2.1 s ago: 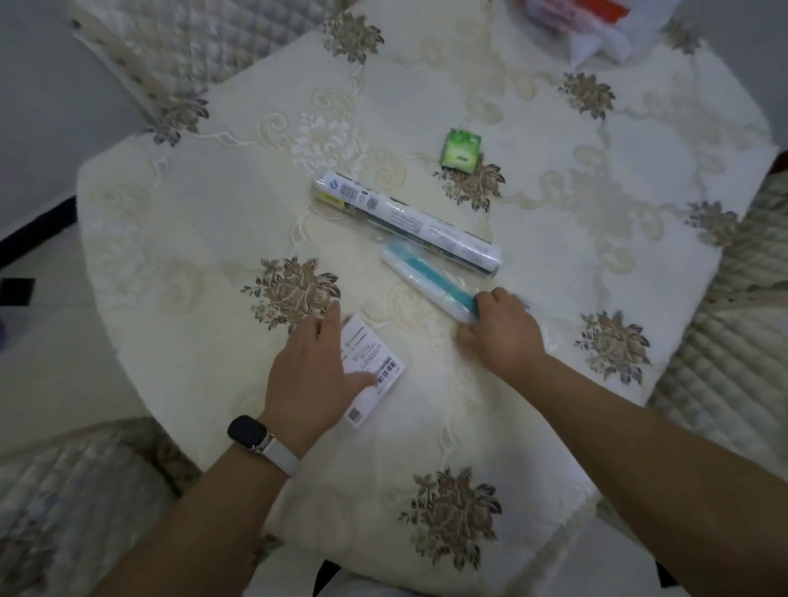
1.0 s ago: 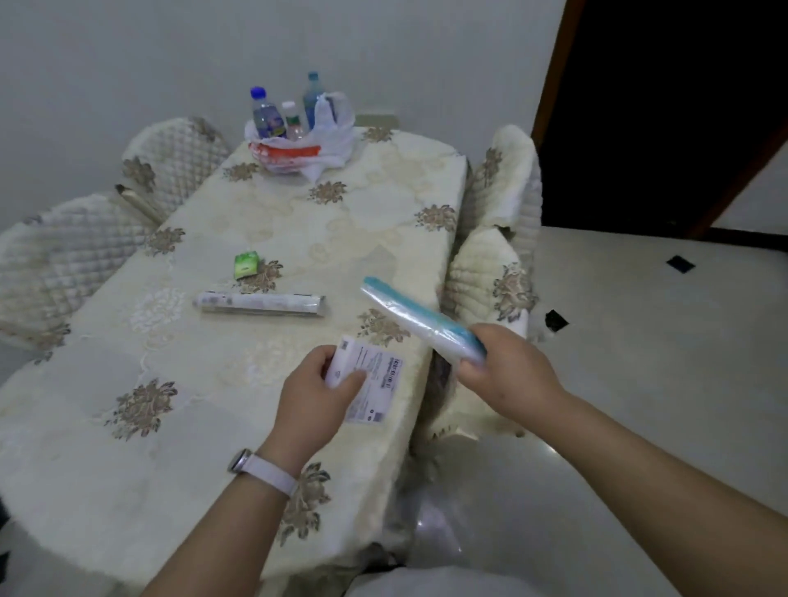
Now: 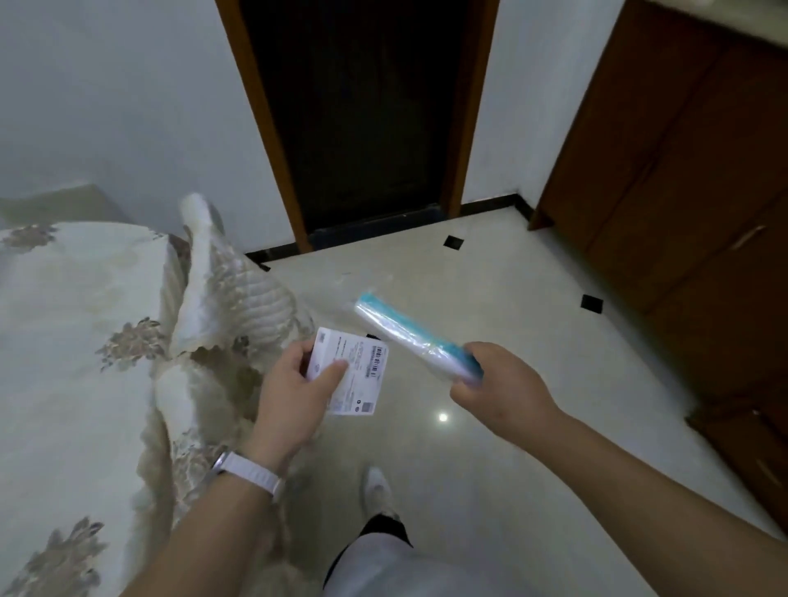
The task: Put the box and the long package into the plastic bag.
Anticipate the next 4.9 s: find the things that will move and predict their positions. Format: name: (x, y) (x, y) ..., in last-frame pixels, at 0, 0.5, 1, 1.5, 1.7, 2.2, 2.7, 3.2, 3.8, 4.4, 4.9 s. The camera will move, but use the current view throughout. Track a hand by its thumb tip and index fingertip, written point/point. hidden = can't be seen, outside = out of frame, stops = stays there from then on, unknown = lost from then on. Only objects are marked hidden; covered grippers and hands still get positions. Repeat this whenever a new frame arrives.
white printed box: (348, 372) (326, 234) (313, 171) (286, 117) (263, 122) (180, 103) (108, 99) (30, 93) outside outside outside
long teal and white package in clear wrap: (420, 337) (380, 206) (357, 147) (326, 96) (297, 97) (204, 72) (115, 66) (25, 72) outside outside outside
left hand: (340, 362)/(333, 353) (315, 222)/(311, 217) (306, 158)/(300, 153) (279, 103)/(274, 99) (256, 109)/(249, 108) (169, 92)/(165, 92) (98, 90)/(92, 92) (18, 89)/(11, 92) outside outside outside
right hand: (457, 383)/(462, 373) (408, 231)/(408, 225) (380, 163)/(381, 157) (349, 107)/(347, 102) (319, 105)/(317, 101) (226, 77)/(225, 75) (141, 73)/(142, 73) (61, 78)/(57, 76) outside outside outside

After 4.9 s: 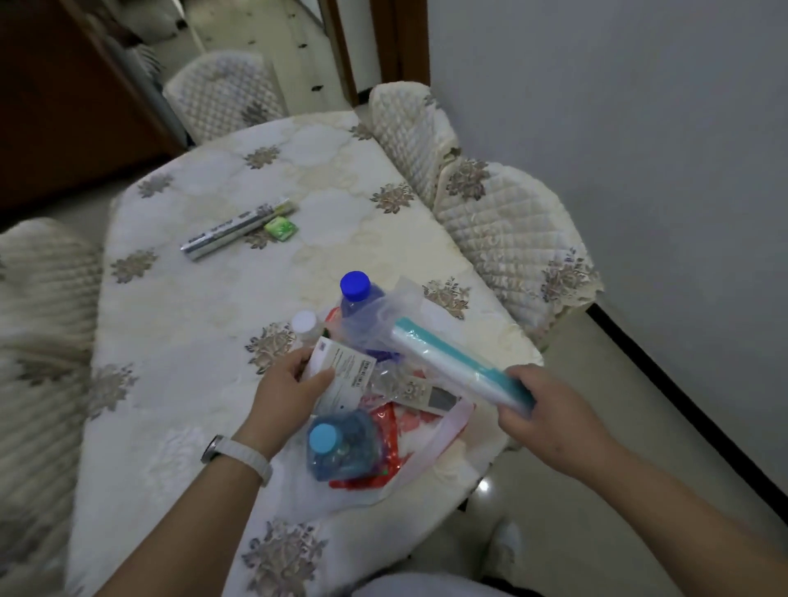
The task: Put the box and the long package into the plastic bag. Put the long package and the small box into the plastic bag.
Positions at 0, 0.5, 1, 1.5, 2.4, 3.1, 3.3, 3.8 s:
white printed box: (340, 375) (301, 398) (292, 429) (292, 429) (292, 429) hidden hidden hidden
long teal and white package in clear wrap: (463, 366) (386, 350) (330, 377) (324, 383) (278, 402) hidden hidden hidden
white and red plastic bag: (384, 412) (384, 412) (366, 398) (378, 398) (357, 384) (357, 384) hidden hidden
left hand: (331, 369)/(331, 352) (285, 414)/(258, 395) (214, 393)/(212, 384) (248, 414)/(242, 398) (225, 487)/(199, 454) outside outside outside
right hand: (501, 412)/(497, 390) (437, 376)/(427, 350) (373, 378)/(368, 358) (344, 390)/(343, 366) (291, 400)/(280, 375) outside outside outside

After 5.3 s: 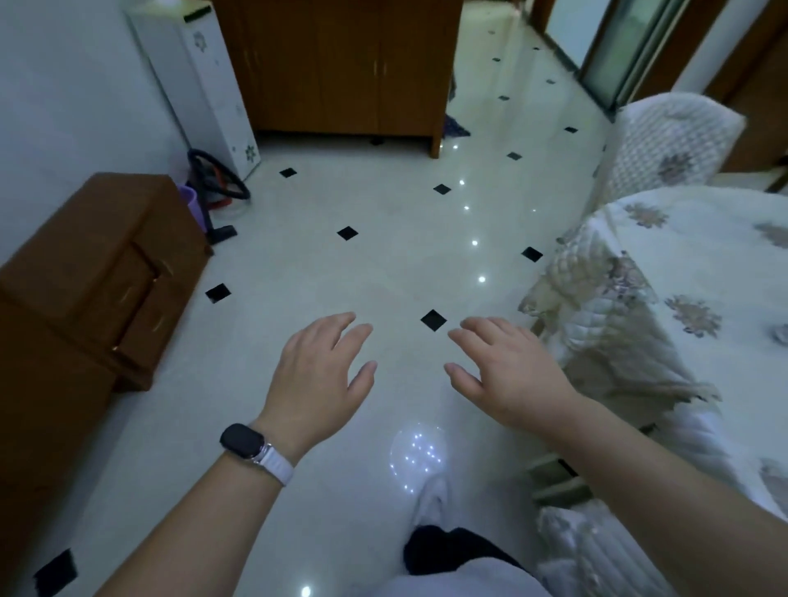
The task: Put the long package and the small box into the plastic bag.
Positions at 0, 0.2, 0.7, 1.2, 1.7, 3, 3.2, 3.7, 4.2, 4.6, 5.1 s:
left hand: (366, 364)/(359, 332) (395, 309)/(390, 284) (496, 191)/(494, 178) (537, 152)/(540, 146) (561, 108)/(567, 109) (749, 165)/(764, 176) (775, 177)/outside outside outside outside outside
right hand: (454, 365)/(463, 342) (466, 313)/(473, 297) (543, 204)/(549, 199) (580, 171)/(592, 171) (594, 129)/(608, 136) (748, 199)/(756, 224) (769, 205)/(779, 229) outside outside outside outside

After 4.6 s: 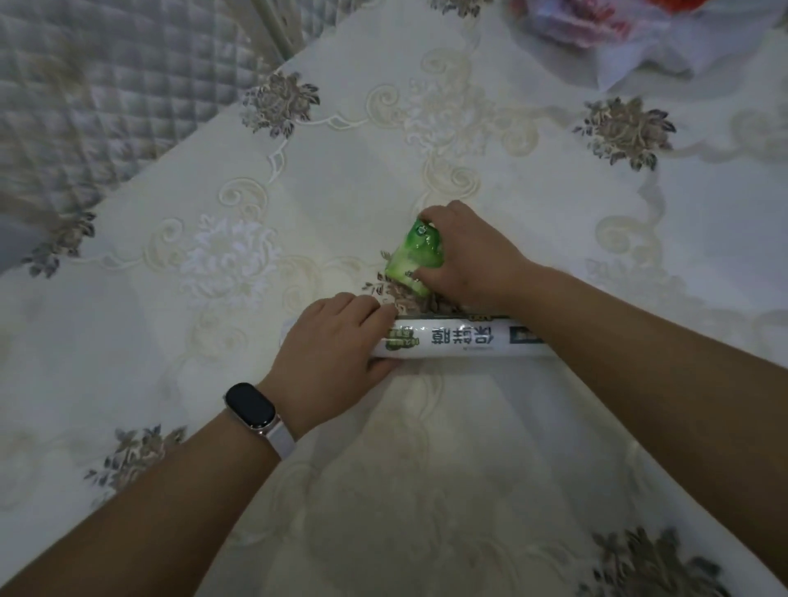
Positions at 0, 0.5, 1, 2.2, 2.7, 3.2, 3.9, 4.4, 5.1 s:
long white cling film roll: (431, 337) (359, 462) outside hidden hidden hidden outside outside outside
small green box: (416, 256) (530, 403) hidden hidden hidden hidden hidden outside outside
left hand: (396, 356)/(384, 320) (306, 535)/(295, 472) outside unknown
right hand: (415, 270)/(419, 218) (542, 411)/(536, 381) unknown

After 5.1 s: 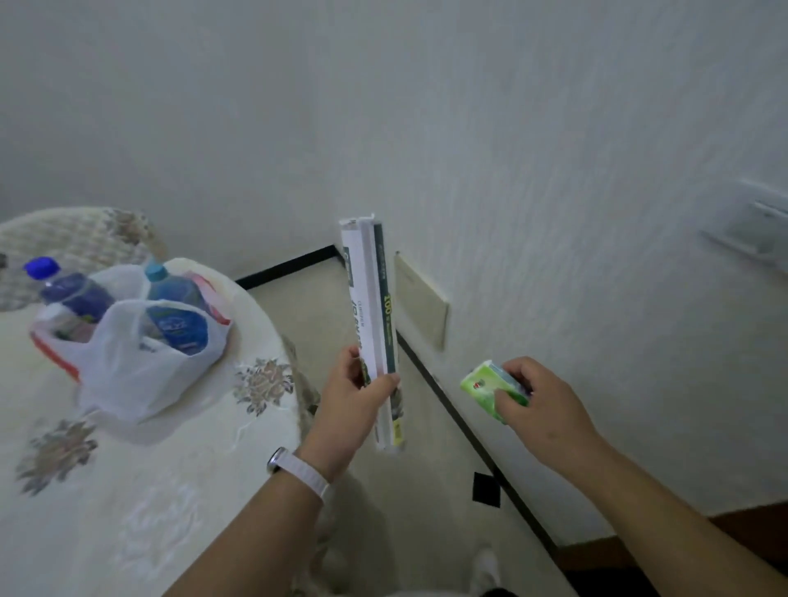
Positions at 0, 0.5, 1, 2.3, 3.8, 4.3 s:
long white cling film roll: (373, 332) (329, 249) (266, 238) (21, 247) (95, 244) (105, 278)
small green box: (494, 388) (430, 253) (353, 229) (170, 289) (181, 289) (181, 289)
white and red plastic bag: (135, 345) (135, 345) (135, 345) (135, 345) (163, 311) (170, 338)
left hand: (396, 375)/(384, 355) (361, 267)/(348, 247) (295, 239)/(272, 235) (81, 251)/(48, 241) (118, 251)/(92, 244) (118, 290)/(78, 286)
right hand: (498, 395)/(496, 386) (431, 260)/(429, 250) (356, 238)/(354, 228) (175, 293)/(169, 299) (172, 247)/(167, 244) (186, 281)/(169, 283)

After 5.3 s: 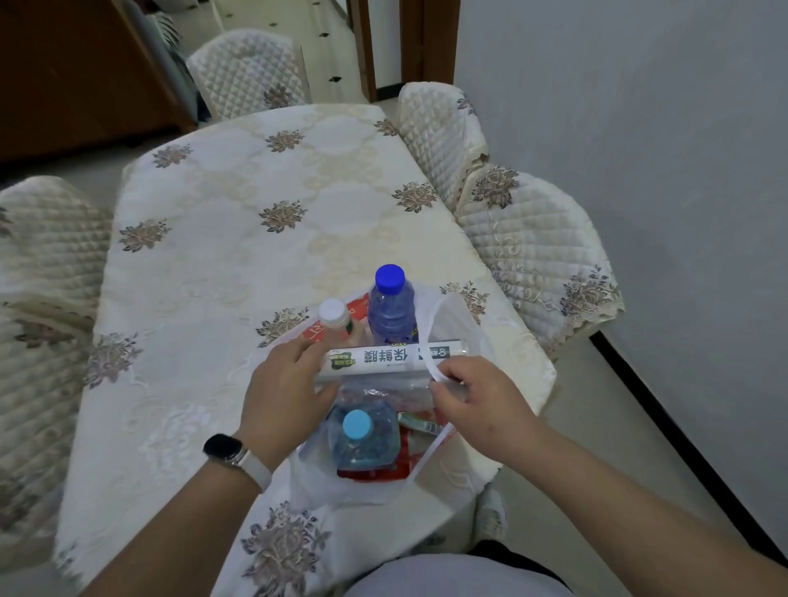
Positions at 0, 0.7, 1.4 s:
long white cling film roll: (379, 361) (355, 379) (355, 379)
white and red plastic bag: (382, 406) (367, 391) (394, 396)
left hand: (337, 388)/(328, 345) (272, 410)/(268, 454) (325, 418)/(329, 461)
right hand: (435, 382)/(452, 399) (429, 316)/(437, 338) (396, 391)/(414, 401)

